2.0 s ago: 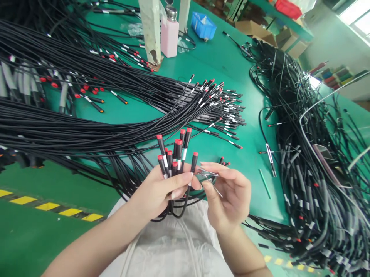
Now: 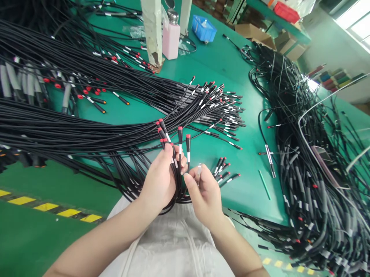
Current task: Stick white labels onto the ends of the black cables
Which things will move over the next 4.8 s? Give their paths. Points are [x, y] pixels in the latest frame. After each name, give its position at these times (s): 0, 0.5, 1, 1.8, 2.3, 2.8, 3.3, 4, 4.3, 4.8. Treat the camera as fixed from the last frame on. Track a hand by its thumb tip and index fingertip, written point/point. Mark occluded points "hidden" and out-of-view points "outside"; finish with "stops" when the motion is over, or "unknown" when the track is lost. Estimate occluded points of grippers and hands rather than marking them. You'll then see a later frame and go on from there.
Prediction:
bunch of black cables with red caps: [173, 150] [172, 149] [173, 152] [180, 156] [182, 157] [182, 157] [186, 157] [176, 151] [175, 154] [179, 161]
metal nail clippers: [199, 167] [200, 170] [216, 170] [209, 172] [211, 173] [210, 174] [215, 172] [205, 167] [204, 172] [210, 173]
left hand: [181, 141]/[180, 152] [192, 156]/[188, 158] [196, 167]/[197, 164] [203, 171]/[201, 173] [203, 172]/[197, 169] [204, 174]/[195, 170] [203, 167]/[200, 169] [195, 155]/[196, 157] [199, 165]/[196, 162] [205, 176]/[195, 168]
right hand: [188, 175]/[191, 186] [190, 178]/[191, 191] [216, 174]/[219, 154] [206, 181]/[220, 173] [208, 182]/[226, 173] [207, 185]/[224, 176] [214, 178]/[226, 169] [197, 179]/[202, 192] [198, 184]/[195, 186] [208, 185]/[226, 171]

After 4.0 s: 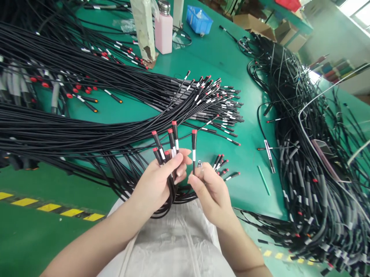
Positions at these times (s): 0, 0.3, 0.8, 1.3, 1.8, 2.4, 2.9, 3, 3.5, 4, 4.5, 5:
bunch of black cables with red caps: [169, 150] [168, 153] [172, 160] [172, 160] [176, 160] [176, 161] [190, 174] [191, 172] [183, 164] [181, 163] [179, 167] [182, 167]
metal nail clippers: [200, 165] [199, 170] [205, 171] [206, 172] [212, 171] [208, 174] [229, 147] [222, 149] [218, 160] [214, 177] [210, 179] [210, 181]
left hand: [189, 153]/[190, 155] [193, 164]/[191, 160] [199, 175]/[190, 167] [201, 177]/[194, 171] [200, 174]/[200, 171] [200, 175]/[200, 171] [210, 180]/[212, 194] [209, 177]/[212, 191] [208, 177]/[201, 173] [205, 174]/[201, 171] [205, 180]/[197, 177] [207, 181]/[194, 177]
right hand: [192, 177]/[198, 191] [193, 183]/[190, 185] [202, 184]/[219, 169] [202, 186]/[218, 171] [210, 183]/[227, 171] [205, 185]/[219, 174] [216, 157]/[212, 163] [212, 155]/[211, 166] [216, 161]/[209, 158] [207, 187]/[229, 179] [209, 186]/[219, 186] [206, 192]/[226, 186]

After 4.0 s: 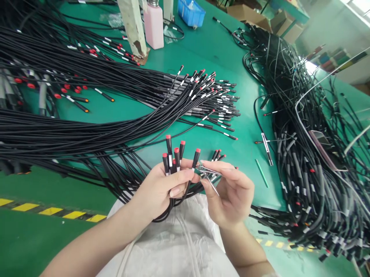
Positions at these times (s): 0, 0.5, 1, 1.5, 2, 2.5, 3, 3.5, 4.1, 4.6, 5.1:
bunch of black cables with red caps: [175, 160] [173, 164] [176, 163] [176, 166] [174, 167] [172, 164] [172, 162] [170, 164] [167, 164] [176, 168] [169, 165]
metal nail clippers: [209, 172] [205, 174] [205, 176] [204, 176] [215, 155] [214, 161] [201, 173] [204, 174] [200, 174] [234, 158] [207, 149]
left hand: [200, 169]/[196, 167] [199, 175]/[192, 173] [201, 176]/[190, 173] [201, 174]/[192, 173] [195, 165]/[196, 177] [200, 174]/[195, 168] [198, 171]/[190, 167] [196, 173]/[192, 171] [195, 172]/[190, 180] [197, 169]/[199, 184] [196, 167]/[193, 173]
right hand: [202, 182]/[223, 173] [204, 182]/[214, 180] [202, 188]/[219, 180] [205, 185]/[213, 179] [205, 159]/[201, 171] [212, 165]/[219, 145] [198, 181]/[213, 174] [201, 180]/[213, 177] [198, 182]/[211, 175] [215, 162]/[208, 162] [197, 151]/[196, 164]

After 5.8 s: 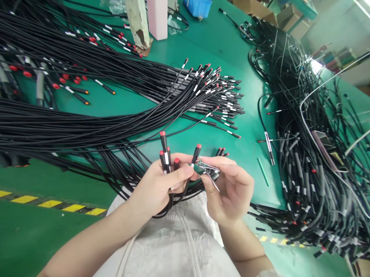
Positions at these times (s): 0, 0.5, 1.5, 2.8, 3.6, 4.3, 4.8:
bunch of black cables with red caps: [169, 159] [170, 160] [169, 160] [167, 161] [159, 159] [162, 159] [163, 161]
metal nail clippers: [208, 168] [207, 170] [206, 169] [202, 170] [220, 165] [219, 168] [194, 171]
left hand: [201, 165]/[199, 163] [201, 167]/[194, 164] [200, 167]/[199, 174] [198, 170]/[195, 164] [184, 154]/[184, 160] [188, 162]/[189, 167] [169, 141]/[192, 148]
right hand: [204, 178]/[221, 168] [202, 178]/[216, 169] [203, 179]/[219, 170] [190, 183]/[198, 199] [202, 175]/[197, 179] [203, 177]/[199, 182] [179, 179]/[180, 186]

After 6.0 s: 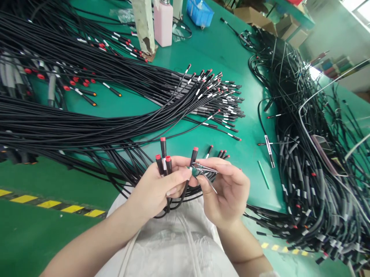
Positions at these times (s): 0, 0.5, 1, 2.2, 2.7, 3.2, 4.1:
bunch of black cables with red caps: [166, 163] [168, 164] [168, 164] [183, 170] [170, 167] [170, 162] [172, 164]
metal nail clippers: [205, 170] [205, 171] [204, 171] [215, 160] [226, 152] [217, 161] [207, 168]
left hand: [197, 169]/[199, 168] [197, 170]/[196, 169] [198, 170]/[193, 169] [204, 179]/[201, 185] [193, 167]/[197, 164] [200, 165]/[199, 162] [200, 169]/[199, 168]
right hand: [202, 180]/[218, 169] [204, 177]/[213, 173] [201, 183]/[216, 173] [197, 167]/[195, 173] [214, 153]/[204, 160] [214, 171]/[235, 149] [206, 176]/[217, 173]

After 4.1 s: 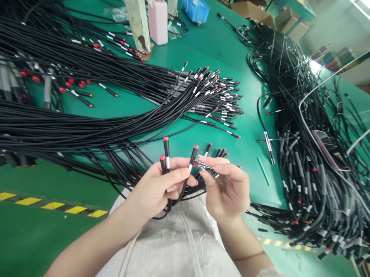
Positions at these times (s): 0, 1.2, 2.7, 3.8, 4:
bunch of black cables with red caps: [169, 163] [181, 171] [178, 172] [175, 169] [174, 169]
metal nail clippers: [204, 166] [234, 151] [207, 171] [200, 171] [200, 174]
left hand: [196, 167]/[197, 167] [201, 173]/[202, 188] [199, 171]/[197, 171] [197, 168]/[188, 171] [197, 169]/[185, 172]
right hand: [203, 174]/[214, 171] [217, 157]/[208, 159] [203, 182]/[219, 172] [196, 181]/[212, 174] [197, 178]/[203, 176]

